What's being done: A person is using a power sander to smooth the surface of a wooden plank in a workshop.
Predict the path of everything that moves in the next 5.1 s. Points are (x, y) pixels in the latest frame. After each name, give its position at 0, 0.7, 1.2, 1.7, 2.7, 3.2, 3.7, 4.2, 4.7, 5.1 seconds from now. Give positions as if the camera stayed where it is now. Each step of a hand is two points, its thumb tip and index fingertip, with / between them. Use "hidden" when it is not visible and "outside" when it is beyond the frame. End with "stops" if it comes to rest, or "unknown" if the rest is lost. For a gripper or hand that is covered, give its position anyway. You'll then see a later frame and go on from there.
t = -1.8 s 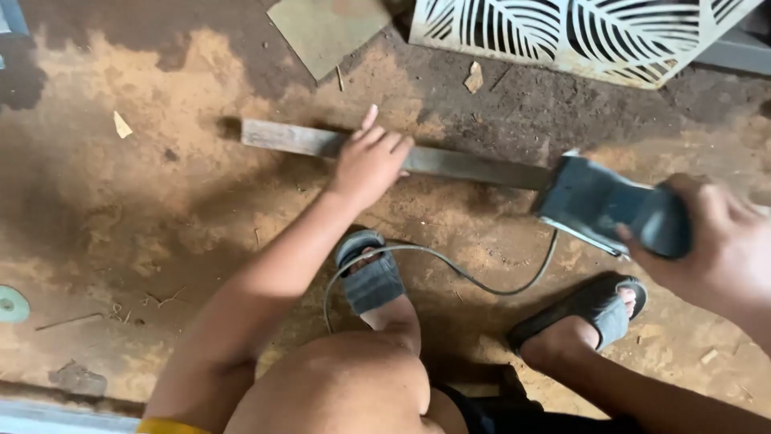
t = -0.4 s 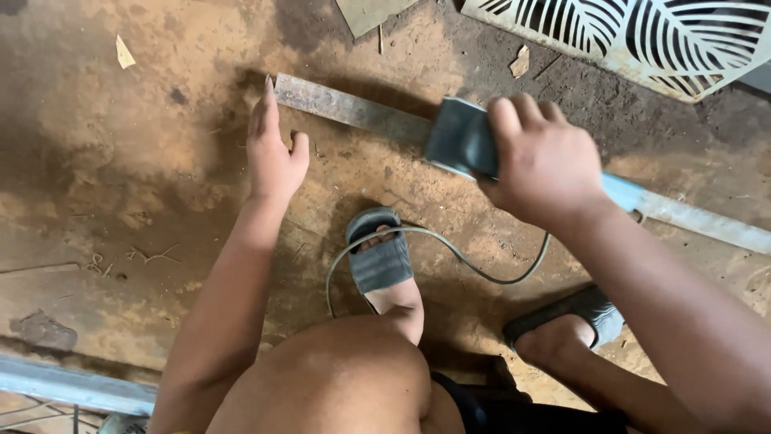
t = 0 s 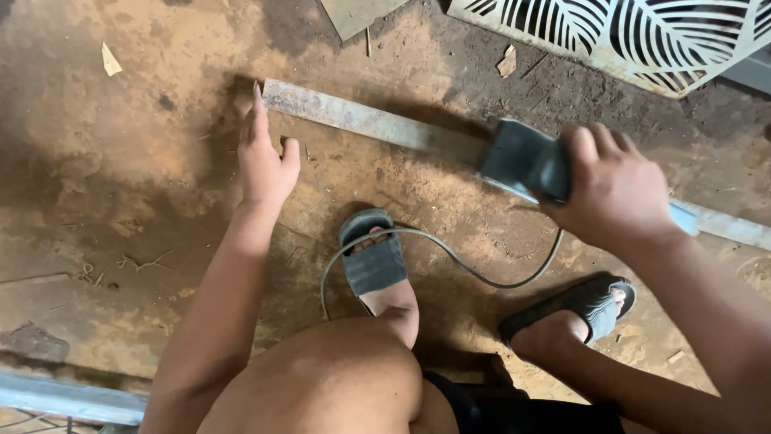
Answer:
blue power sander: (554, 172) (479, 147) (536, 160) (467, 151) (373, 123) (440, 129) (315, 93) (408, 130) (299, 96) (340, 115)
long wooden plank: (494, 159) (523, 168) (531, 203) stops
left hand: (284, 135)/(254, 87) (286, 138)/(257, 92) (353, 122)/(323, 76) (453, 176)/(447, 123) (421, 161)/(390, 99) (465, 168)/(435, 117) (370, 115)/(316, 76) (443, 162)/(400, 120) (347, 102)/(307, 82) (327, 112)/(347, 98)
right hand: (542, 193)/(562, 146) (457, 160)/(457, 117) (526, 179)/(548, 133) (434, 176)/(449, 104) (393, 146)/(409, 118) (445, 175)/(491, 131) (320, 131)/(354, 78) (423, 171)/(445, 120) (285, 135)/(332, 80) (342, 147)/(376, 106)

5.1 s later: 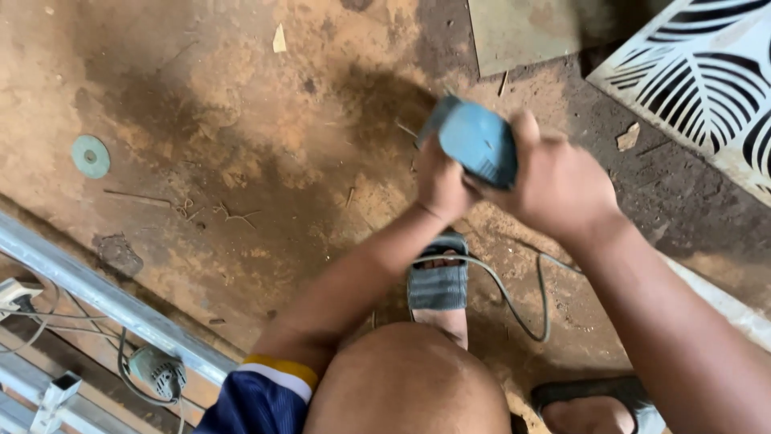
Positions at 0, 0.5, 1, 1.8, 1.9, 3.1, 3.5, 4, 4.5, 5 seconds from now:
blue power sander: (476, 142) (434, 132) (487, 168) (458, 144) (475, 152) (431, 116) (489, 152) (483, 155) (451, 134) (566, 217)
left hand: (465, 137)/(481, 130) (451, 156)/(446, 124) (490, 190)/(492, 168) (482, 162)/(466, 147) (491, 179)/(471, 150) (462, 148)/(434, 103) (523, 185)/(508, 137) (512, 189)/(492, 138) (464, 172)/(449, 131) (566, 256)/(563, 202)
right hand: (474, 171)/(514, 144) (436, 180)/(476, 124) (482, 218)/(526, 168) (453, 197)/(499, 147) (473, 202)/(520, 155) (421, 151)/(471, 120) (486, 190)/(528, 157) (483, 191)/(526, 164) (447, 197)/(493, 137) (553, 261)/(615, 215)

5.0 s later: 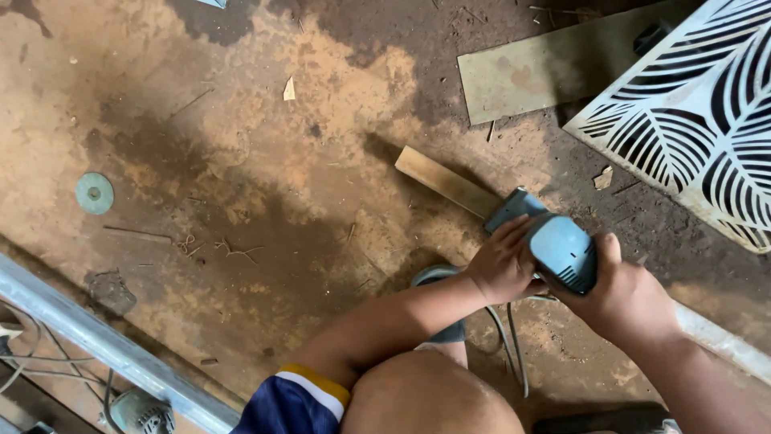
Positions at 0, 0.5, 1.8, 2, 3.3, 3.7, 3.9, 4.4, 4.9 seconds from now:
blue power sander: (554, 247) (450, 167) (495, 201) (449, 180) (419, 164) (419, 160) (435, 145) (420, 163) (468, 185)
left hand: (556, 284)/(550, 234) (478, 203)/(444, 161) (525, 217)/(515, 196) (473, 195)/(463, 165) (411, 160)/(435, 160) (457, 185)/(445, 162) (464, 178)/(445, 144) (428, 179)/(433, 148) (380, 195)/(367, 164)
right hand: (545, 287)/(597, 245) (446, 215)/(485, 170) (493, 235)/(530, 201) (447, 216)/(484, 181) (397, 194)/(442, 155) (399, 184)/(445, 143) (413, 158)/(464, 132) (401, 193)/(444, 153) (456, 216)/(501, 180)

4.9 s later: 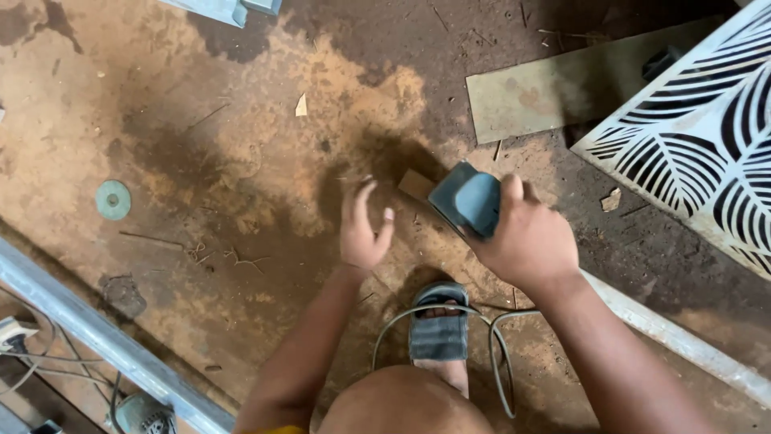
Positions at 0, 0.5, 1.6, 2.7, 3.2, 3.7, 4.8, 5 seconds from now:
blue power sander: (475, 205) (587, 275) (607, 284) (603, 279) (582, 267) (463, 192) (461, 215) (509, 228)
left hand: (388, 211)/(376, 180) (406, 221)/(395, 187) (416, 261)/(421, 232) (376, 201)/(364, 156) (368, 190)/(345, 151) (400, 232)/(396, 186) (409, 237)/(400, 193) (407, 236)/(399, 192)
right hand: (462, 235)/(508, 201) (566, 293)/(631, 278) (591, 299)/(666, 282) (582, 295)/(655, 289) (563, 288)/(627, 270) (455, 211)/(491, 184) (457, 244)/(490, 207) (496, 243)/(544, 219)

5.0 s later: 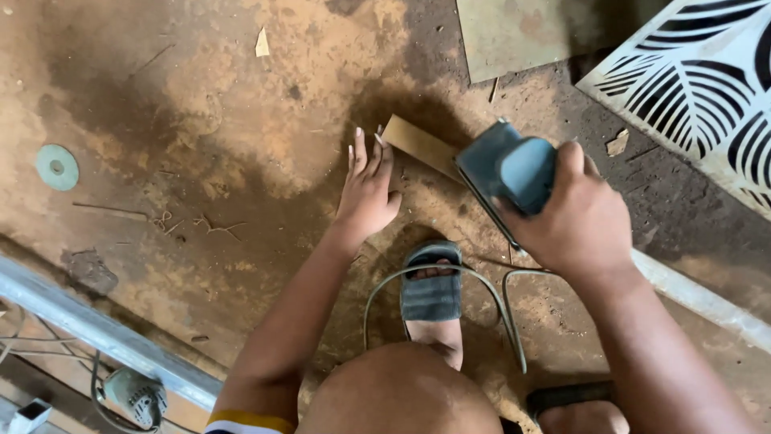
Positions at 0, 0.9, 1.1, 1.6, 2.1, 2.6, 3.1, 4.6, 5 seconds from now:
blue power sander: (516, 181) (531, 166) (528, 159) (595, 199) (542, 155) (530, 148) (533, 148) (538, 150) (526, 139)
long wooden plank: (578, 235) (615, 234) (623, 233) (598, 231) (563, 219) (551, 219) stops
left hand: (398, 193)/(387, 144) (407, 161)/(423, 91) (405, 142)/(433, 83) (416, 153)/(431, 83) (414, 152)/(429, 82) (401, 150)/(426, 82) stops
right hand: (500, 199)/(556, 169) (514, 185)/(578, 153) (518, 179)/(570, 146) (573, 198)/(633, 177) (512, 154)/(572, 123) (510, 145)/(564, 112) (512, 145)/(571, 116) (521, 149)/(572, 116) (509, 141)/(567, 107)

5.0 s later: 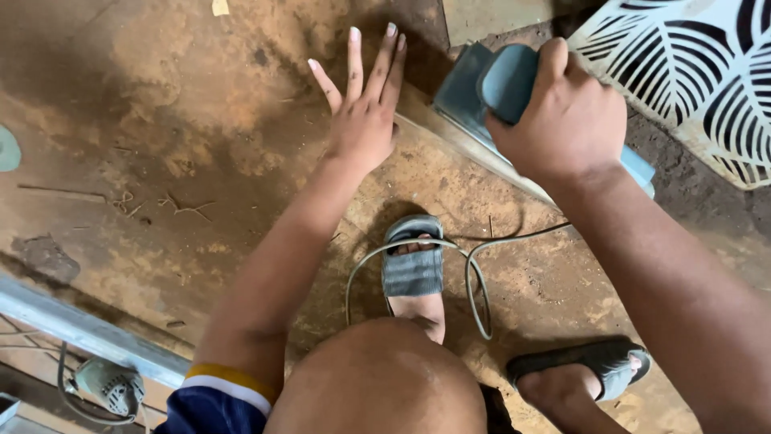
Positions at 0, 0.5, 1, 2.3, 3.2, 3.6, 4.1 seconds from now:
blue power sander: (508, 105) (468, 69) (447, 69) (441, 66) (432, 69) (427, 72) (447, 68)
long wooden plank: (536, 193) (507, 166) (502, 165) (496, 167) (491, 167) (488, 164) (501, 166)
left hand: (378, 115)/(399, 41) (488, 262)/(509, 262) (524, 229)/(555, 212) (511, 235)/(545, 210) (497, 236)/(544, 216) (494, 239)/(539, 217) (494, 228)/(551, 211)
right hand: (491, 107)/(552, 69) (439, 73)/(501, 16) (417, 76)/(474, 24) (408, 68)/outside (398, 79)/(452, 7) (393, 79)/(449, 18) (420, 63)/(482, 1)

